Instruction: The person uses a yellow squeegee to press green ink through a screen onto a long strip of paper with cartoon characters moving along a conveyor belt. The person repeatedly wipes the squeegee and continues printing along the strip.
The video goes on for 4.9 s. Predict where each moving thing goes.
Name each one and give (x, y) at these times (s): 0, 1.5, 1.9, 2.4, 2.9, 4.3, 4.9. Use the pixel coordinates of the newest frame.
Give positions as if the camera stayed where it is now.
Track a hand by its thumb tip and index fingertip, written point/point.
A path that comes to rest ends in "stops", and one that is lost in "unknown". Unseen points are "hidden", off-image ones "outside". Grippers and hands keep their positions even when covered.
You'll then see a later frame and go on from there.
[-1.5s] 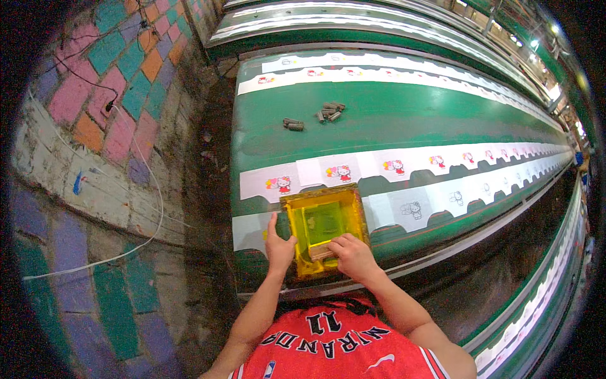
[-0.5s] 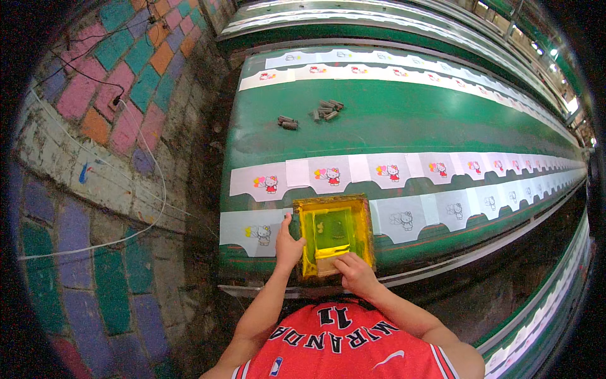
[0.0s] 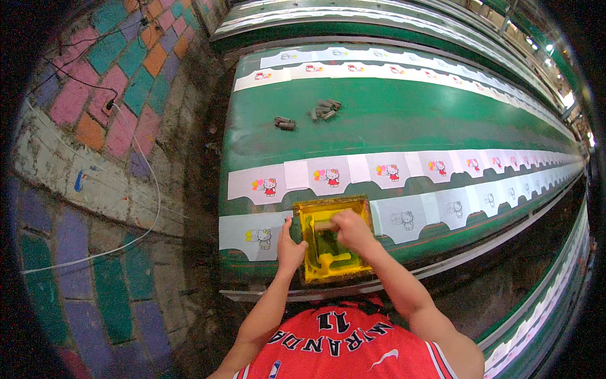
yellow ink-stained printing screen frame: (334, 240) (397, 228) (399, 228) (409, 224) (450, 216) (465, 211) (484, 206)
wooden-handled squeegee: (330, 225) (405, 255) (396, 206) (411, 241) (453, 230) (467, 225) (488, 219)
left hand: (303, 242)/(288, 216) (369, 233)/(353, 208) (371, 233)/(354, 208) (379, 231)/(363, 206) (427, 224)/(415, 200) (444, 218)/(433, 197) (466, 213)/(458, 193)
right hand: (341, 229)/(334, 223) (415, 261)/(409, 252) (403, 206)/(402, 202) (422, 247)/(416, 239) (461, 233)/(458, 227) (473, 230)/(471, 223) (492, 222)/(491, 217)

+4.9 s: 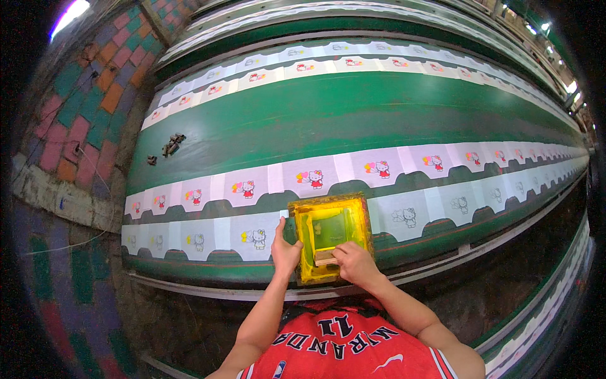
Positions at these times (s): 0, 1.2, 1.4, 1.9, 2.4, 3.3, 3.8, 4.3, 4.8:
yellow ink-stained printing screen frame: (331, 237) (334, 237) (356, 231) (400, 226) (399, 226) (400, 226) (437, 212) (456, 212) (452, 214)
wooden-handled squeegee: (330, 257) (334, 259) (357, 252) (405, 241) (409, 251) (401, 222) (442, 230) (463, 227) (457, 214)
left hand: (299, 242)/(281, 217) (303, 244)/(284, 218) (323, 240)/(303, 215) (370, 232)/(352, 208) (371, 233)/(353, 208) (373, 234)/(354, 210) (410, 222)/(392, 199) (432, 220)/(416, 198) (432, 219)/(418, 197)
right hand: (342, 262)/(335, 254) (345, 267)/(340, 259) (368, 258)/(362, 249) (411, 244)/(410, 238) (416, 256)/(411, 247) (408, 226)/(405, 218) (449, 234)/(446, 226) (468, 231)/(465, 225) (461, 217)/(459, 210)

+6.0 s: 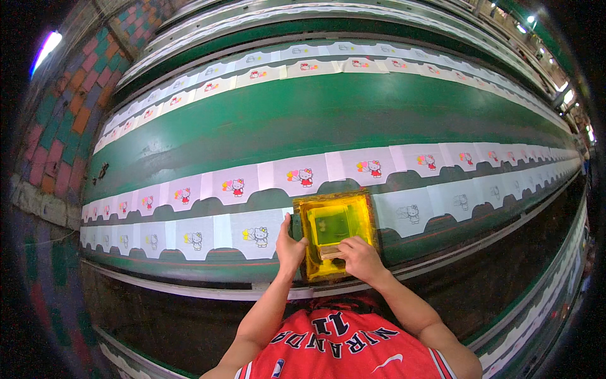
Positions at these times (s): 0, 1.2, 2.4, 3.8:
yellow ink-stained printing screen frame: (337, 235) (338, 235) (402, 223) (456, 209)
wooden-handled squeegee: (335, 252) (337, 256) (413, 247) (462, 221)
left hand: (304, 238)/(286, 214) (306, 240)/(287, 216) (376, 230)/(358, 207) (434, 216)/(418, 195)
right hand: (347, 255)/(340, 248) (347, 260)/(340, 253) (422, 249)/(417, 242) (467, 224)/(465, 218)

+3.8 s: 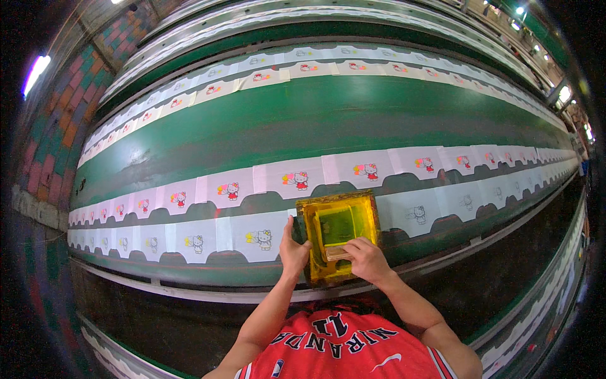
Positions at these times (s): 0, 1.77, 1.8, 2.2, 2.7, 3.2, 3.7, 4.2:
yellow ink-stained printing screen frame: (339, 237) (394, 227) (399, 225) (412, 223) (410, 223) (411, 224) (411, 224) (440, 211)
wooden-handled squeegee: (342, 252) (400, 243) (405, 240) (418, 238) (420, 241) (411, 215) (411, 215) (446, 228)
left hand: (309, 242)/(289, 217) (361, 233)/(343, 208) (368, 230)/(352, 205) (383, 231)/(366, 206) (386, 230)/(367, 205) (386, 229)/(369, 205) (387, 229)/(369, 206) (415, 218)/(399, 196)
right hand: (352, 257)/(346, 250) (406, 246)/(402, 240) (413, 244)/(408, 238) (426, 241)/(422, 235) (427, 244)/(423, 238) (417, 218)/(414, 214) (418, 217)/(415, 212) (450, 231)/(449, 225)

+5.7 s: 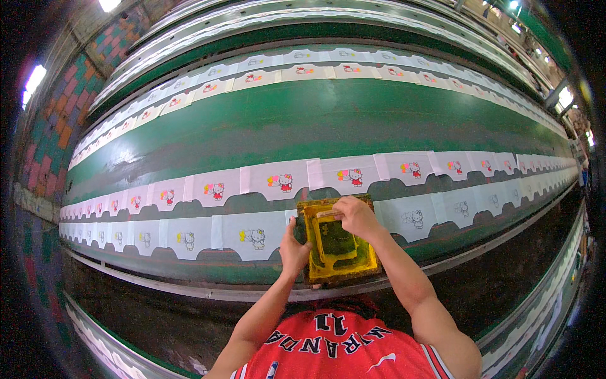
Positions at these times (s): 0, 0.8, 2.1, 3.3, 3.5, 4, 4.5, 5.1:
yellow ink-stained printing screen frame: (339, 238) (393, 229) (407, 228) (451, 214) (455, 216) (451, 218) (454, 217) (471, 210)
wooden-handled squeegee: (332, 216) (398, 247) (406, 236) (456, 226) (461, 226) (464, 235) (455, 195) (477, 222)
left hand: (309, 242)/(290, 217) (362, 235)/(346, 210) (380, 225)/(363, 209) (427, 220)/(414, 200) (433, 221)/(419, 202) (433, 222)/(421, 200) (438, 221)/(423, 200) (449, 217)/(438, 198)
right hand: (343, 218)/(337, 212) (408, 250)/(402, 243) (412, 237)/(408, 234) (462, 229)/(460, 223) (466, 229)/(464, 223) (469, 236)/(467, 230) (459, 195)/(458, 192) (482, 226)/(479, 220)

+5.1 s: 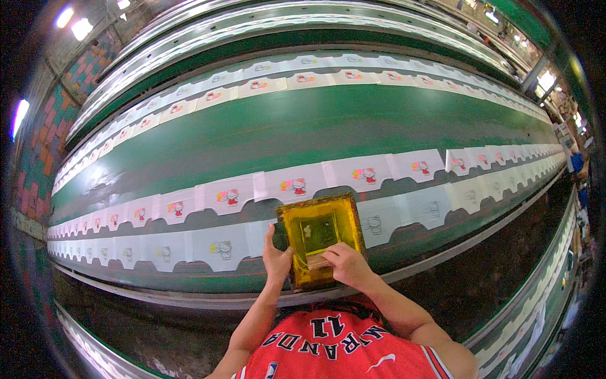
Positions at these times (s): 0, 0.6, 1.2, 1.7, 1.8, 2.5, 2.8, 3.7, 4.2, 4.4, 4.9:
yellow ink-stained printing screen frame: (321, 242) (369, 235) (366, 235) (368, 235) (366, 235) (423, 219) (426, 218) (423, 221) (446, 210) (461, 206) (464, 205)
wooden-handled squeegee: (322, 260) (373, 250) (376, 259) (364, 219) (367, 243) (428, 229) (433, 230) (423, 210) (450, 223) (466, 217) (469, 215)
left hand: (291, 248)/(272, 226) (340, 241)/(320, 216) (340, 241)/(320, 216) (342, 241)/(322, 218) (340, 242)/(320, 219) (397, 226)/(380, 205) (401, 225)/(385, 205) (402, 226)/(386, 206) (422, 217)/(410, 195) (440, 212)/(431, 191) (446, 211)/(434, 192)
right hand: (335, 264)/(326, 256) (383, 252)/(377, 246) (387, 262)/(379, 255) (373, 223)/(367, 218) (378, 246)/(372, 240) (437, 233)/(432, 226) (440, 232)/(435, 226) (430, 215)/(425, 209) (457, 229)/(453, 221) (471, 220)/(467, 213) (475, 218)/(472, 212)

